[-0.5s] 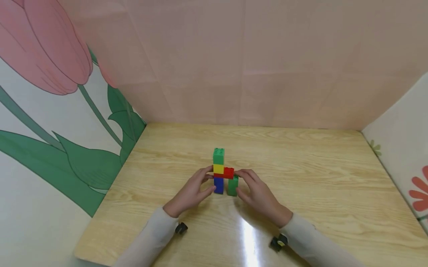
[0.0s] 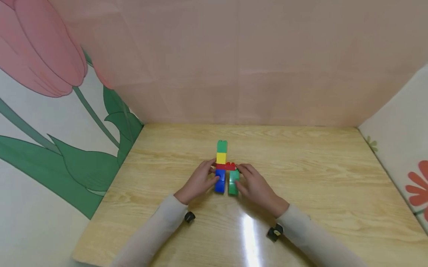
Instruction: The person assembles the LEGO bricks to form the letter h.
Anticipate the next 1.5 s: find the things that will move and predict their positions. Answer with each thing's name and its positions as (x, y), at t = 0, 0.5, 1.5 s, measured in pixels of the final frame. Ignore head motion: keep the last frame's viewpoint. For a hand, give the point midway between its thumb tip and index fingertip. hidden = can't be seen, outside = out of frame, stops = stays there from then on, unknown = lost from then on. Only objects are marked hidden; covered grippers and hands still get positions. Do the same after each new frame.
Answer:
left hand: (226, 168) (233, 168) (237, 170)

